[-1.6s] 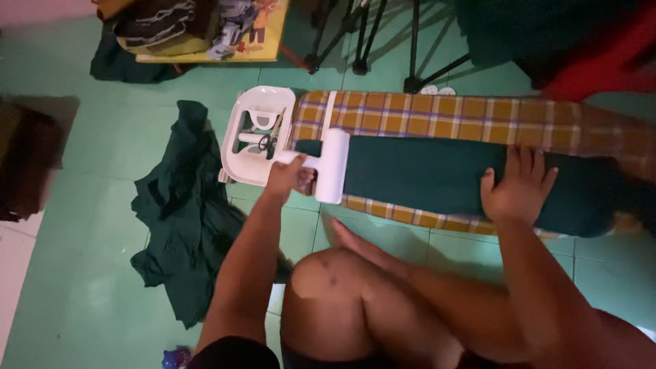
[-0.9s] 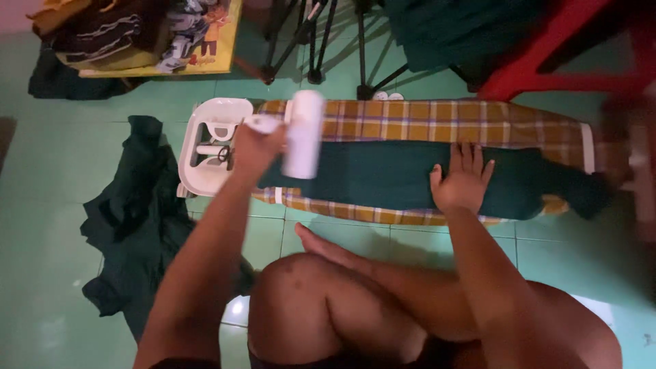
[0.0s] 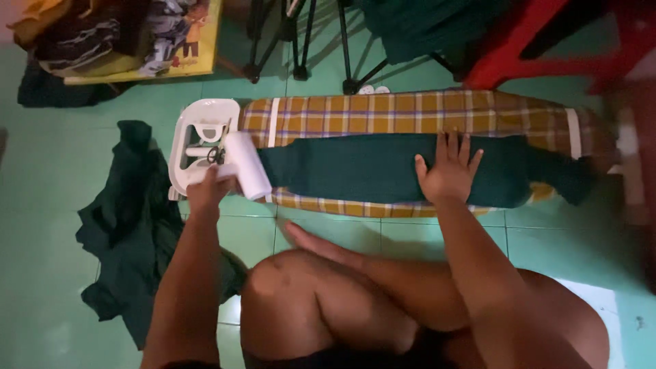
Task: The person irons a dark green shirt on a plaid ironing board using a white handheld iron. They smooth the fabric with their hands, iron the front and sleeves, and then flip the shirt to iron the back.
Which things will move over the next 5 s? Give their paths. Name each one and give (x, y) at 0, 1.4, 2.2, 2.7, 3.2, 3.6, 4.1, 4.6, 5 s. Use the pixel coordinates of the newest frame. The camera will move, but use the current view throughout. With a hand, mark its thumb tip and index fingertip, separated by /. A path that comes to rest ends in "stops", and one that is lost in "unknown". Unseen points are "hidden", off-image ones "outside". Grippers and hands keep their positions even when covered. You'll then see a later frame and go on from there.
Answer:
white lint roller: (240, 167) (214, 183) stops
dark green shirt: (408, 168) (408, 168) (408, 168) (408, 168) (408, 168) (408, 168) (395, 165) (397, 169) (394, 183)
left hand: (229, 175)/(214, 165) (367, 156)/(359, 130) (389, 159)/(387, 136) (320, 151)/(301, 130) (283, 146)/(265, 131) (284, 145)/(265, 130) (334, 152)/(333, 134) (330, 153)/(325, 147) (331, 171)/(325, 163)
right hand: (416, 156)/(440, 134) (414, 161)/(428, 132) (393, 164)/(398, 139) (475, 157)/(508, 133) (514, 151)/(548, 127) (524, 150)/(566, 128) (457, 155)/(459, 136) (471, 163)/(478, 151) (465, 174)/(471, 170)

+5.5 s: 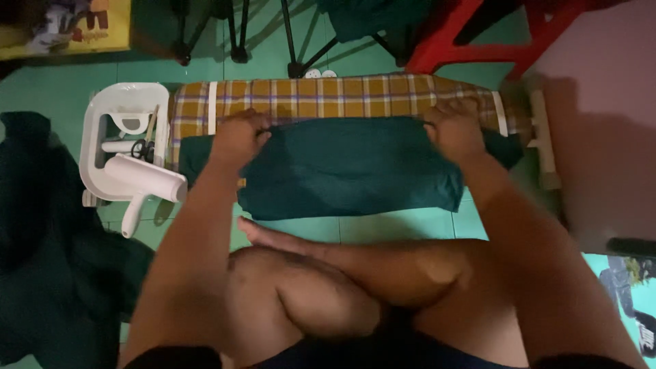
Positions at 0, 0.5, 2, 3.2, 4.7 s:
dark green shirt: (348, 166) (350, 173) (347, 151) (348, 154) (345, 119)
left hand: (270, 135)/(263, 127) (275, 178)/(261, 173) (244, 161)/(246, 159) (277, 150)/(267, 111) (216, 157)/(203, 157)
right hand: (423, 127)/(431, 122) (426, 165)/(426, 157) (439, 160)/(436, 159) (430, 140)/(437, 127) (484, 135)/(500, 122)

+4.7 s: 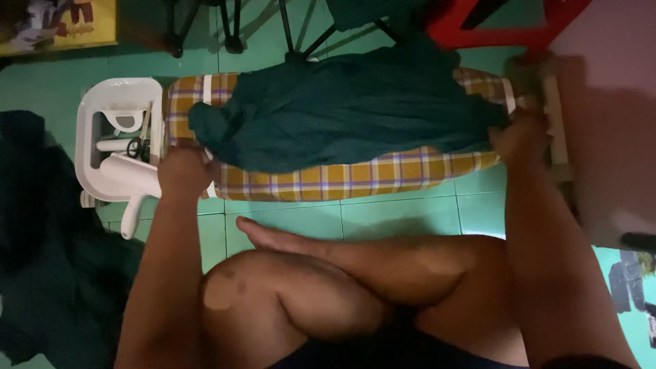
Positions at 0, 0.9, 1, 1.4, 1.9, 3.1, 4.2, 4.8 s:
dark green shirt: (346, 113) (349, 108) (353, 109) (352, 111) (343, 117) (340, 109) (343, 124) (342, 127)
left hand: (213, 155)/(200, 155) (154, 129)/(159, 124) (152, 126)/(159, 125) (190, 137)/(176, 140) (183, 142)/(180, 141) (174, 112)/(162, 105) (285, 198)/(289, 183) (278, 185)/(269, 184)
right hand: (493, 128)/(512, 113) (334, 205)/(330, 178) (234, 243)/(238, 216) (235, 217)/(238, 214) (520, 119)/(527, 117) (531, 100)/(539, 112) (433, 171)/(432, 163) (424, 154)/(427, 152)

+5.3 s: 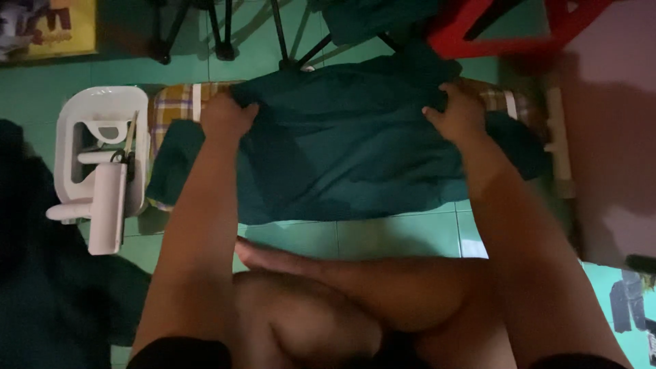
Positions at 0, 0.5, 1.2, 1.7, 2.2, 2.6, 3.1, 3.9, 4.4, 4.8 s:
white lint roller: (100, 209) (100, 209) (100, 209) (100, 209) (100, 209) (100, 209) (112, 195) (382, 190) (429, 143) (427, 144)
left hand: (255, 105)/(229, 97) (230, 138)/(207, 110) (158, 151)/(144, 142) (280, 177)/(266, 137) (266, 177)/(249, 138) (265, 174)/(247, 136) (141, 216)/(92, 198) (359, 170)/(377, 163) (331, 155)/(308, 127) (329, 151)/(309, 125)
right hand: (427, 107)/(441, 89) (470, 125)/(480, 96) (515, 119)/(519, 120) (418, 158)/(429, 122) (309, 166)/(309, 130) (449, 145)/(480, 123) (384, 198)/(398, 161) (414, 156)/(389, 165) (451, 125)/(451, 127) (478, 128)/(477, 122)

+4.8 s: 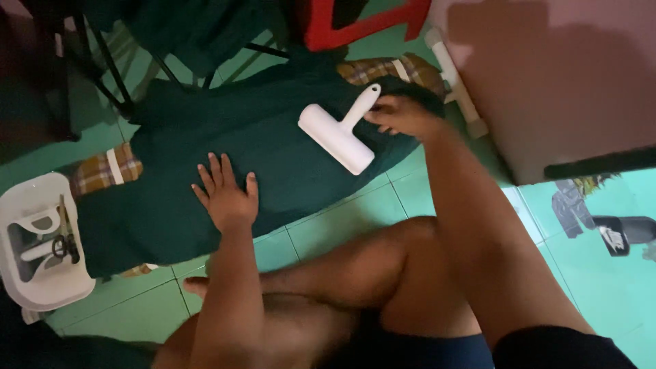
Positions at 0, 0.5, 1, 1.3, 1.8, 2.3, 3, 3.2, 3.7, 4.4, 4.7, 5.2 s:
white lint roller: (340, 134) (340, 134) (340, 134) (340, 134) (343, 132) (310, 146) (353, 108) (302, 175) (433, 93) (412, 94) (340, 164) (407, 96)
right hand: (372, 106)/(374, 100) (393, 80)/(394, 75) (387, 86)/(394, 71) (411, 56)/(420, 48) (356, 109)/(372, 89) (314, 133)/(325, 139) (371, 113)/(383, 87) (318, 152)/(320, 147) (454, 81)/(466, 71) (434, 72)/(436, 87) (358, 138)/(360, 132) (426, 79)/(429, 89)

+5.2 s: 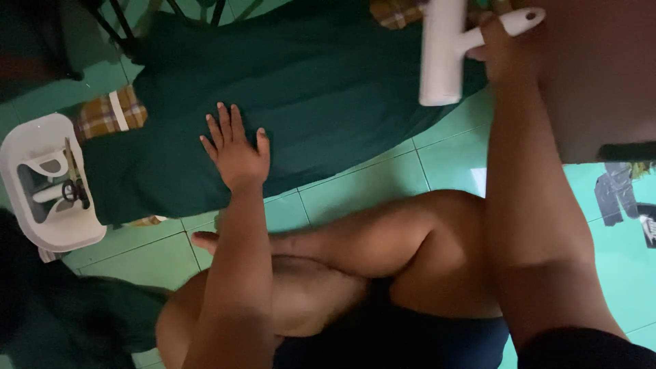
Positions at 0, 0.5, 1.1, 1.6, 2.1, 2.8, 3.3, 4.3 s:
white lint roller: (451, 47) (488, 41) (484, 43) (317, 106) (478, 33) (510, 28) (477, 55) (353, 123)
left hand: (260, 128)/(232, 105) (262, 126)/(234, 103) (262, 128)/(234, 104) (260, 126)/(234, 103) (261, 127)/(233, 103) (262, 126)/(235, 102) (262, 125)/(235, 102) (201, 113)/(181, 102)
right hand: (479, 25)/(479, 39) (536, 10)/(560, 20) (529, 2)/(527, 29) (338, 80)/(337, 78) (519, 11)/(514, 26) (554, 11)/(568, 11) (526, 29)/(536, 24) (404, 34)/(405, 20)

